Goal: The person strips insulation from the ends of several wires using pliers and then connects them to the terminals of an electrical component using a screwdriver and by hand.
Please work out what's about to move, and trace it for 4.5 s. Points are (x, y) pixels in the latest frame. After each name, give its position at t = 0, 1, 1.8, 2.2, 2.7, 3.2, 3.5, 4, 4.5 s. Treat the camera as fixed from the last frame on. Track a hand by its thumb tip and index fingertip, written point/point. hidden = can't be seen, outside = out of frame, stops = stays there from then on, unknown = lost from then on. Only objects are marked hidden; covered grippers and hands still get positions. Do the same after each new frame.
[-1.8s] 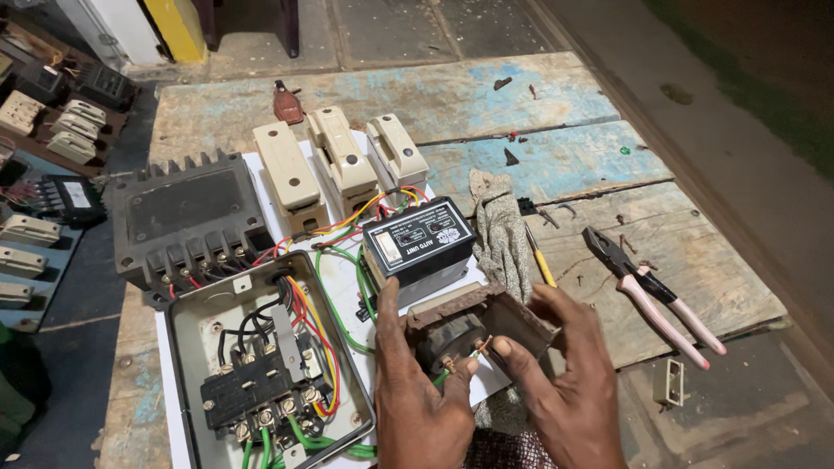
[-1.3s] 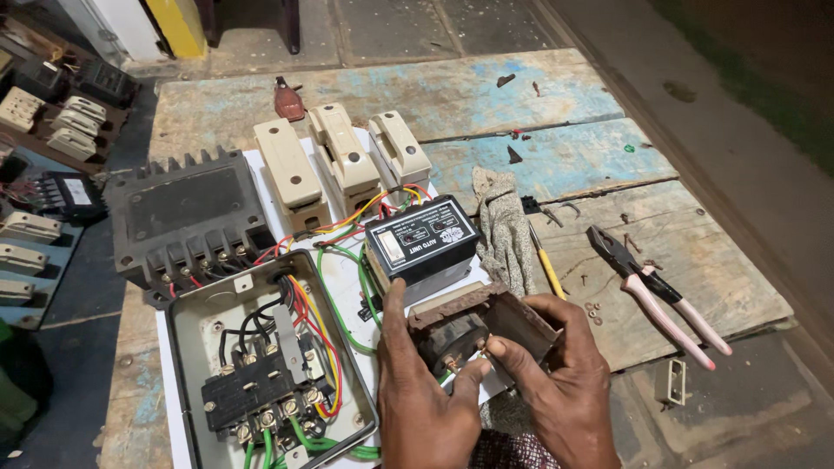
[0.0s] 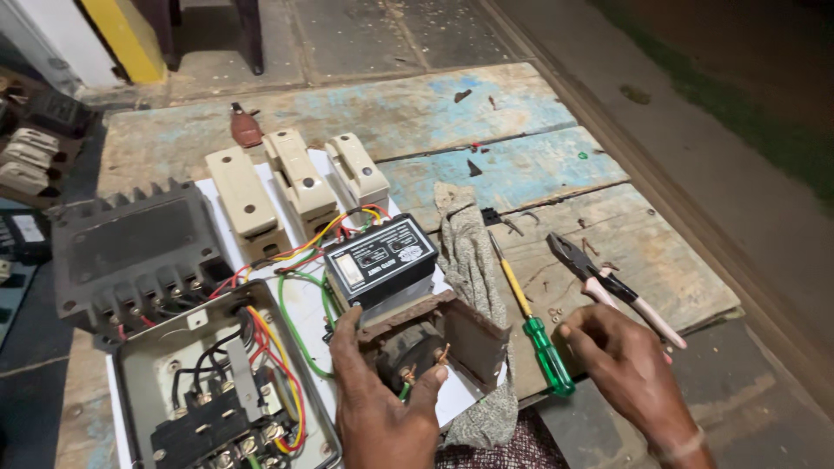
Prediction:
small metal washer: (563, 327) (446, 360) (444, 358) (444, 357) hidden hidden hidden hidden hidden
small brass nut: hidden hidden hidden hidden hidden hidden (559, 317) (536, 373) (443, 357)
left hand: (439, 371)/(350, 304) (437, 370)/(351, 305) (433, 379)/(345, 293) (431, 386)/(346, 292) (436, 377)/(339, 292) (440, 378)/(336, 294) (438, 380)/(337, 295) (439, 378)/(337, 295) (432, 382)/(339, 296)
right hand: (565, 331)/(565, 335) (460, 366)/(464, 349) (455, 366)/(458, 349) (451, 367)/(458, 351) (517, 369)/(520, 356) (572, 327)/(562, 303) (569, 321)/(568, 311) (544, 383)/(542, 365) (455, 371)/(459, 348)

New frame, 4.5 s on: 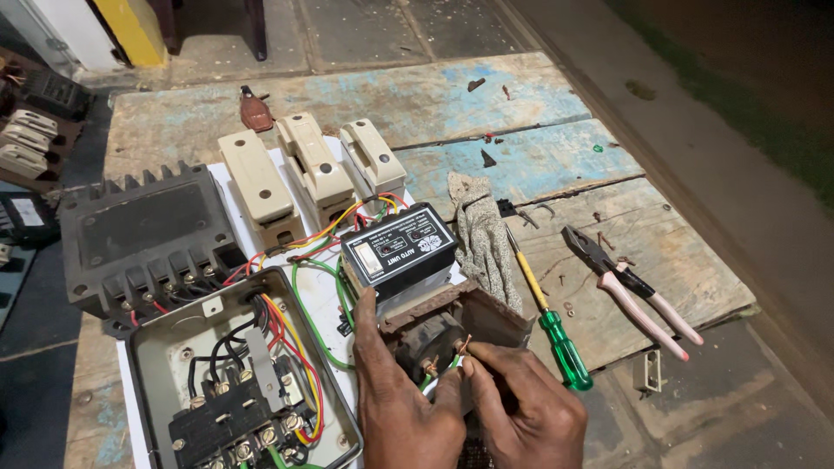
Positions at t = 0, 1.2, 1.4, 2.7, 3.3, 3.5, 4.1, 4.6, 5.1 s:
right hand: (474, 364)/(479, 340) (474, 367)/(477, 350) (475, 364)/(477, 352) (476, 369)/(488, 356) (476, 363)/(486, 358) (469, 359)/(480, 372) (466, 369)/(479, 358) (471, 366)/(485, 355) (474, 361)/(482, 368)

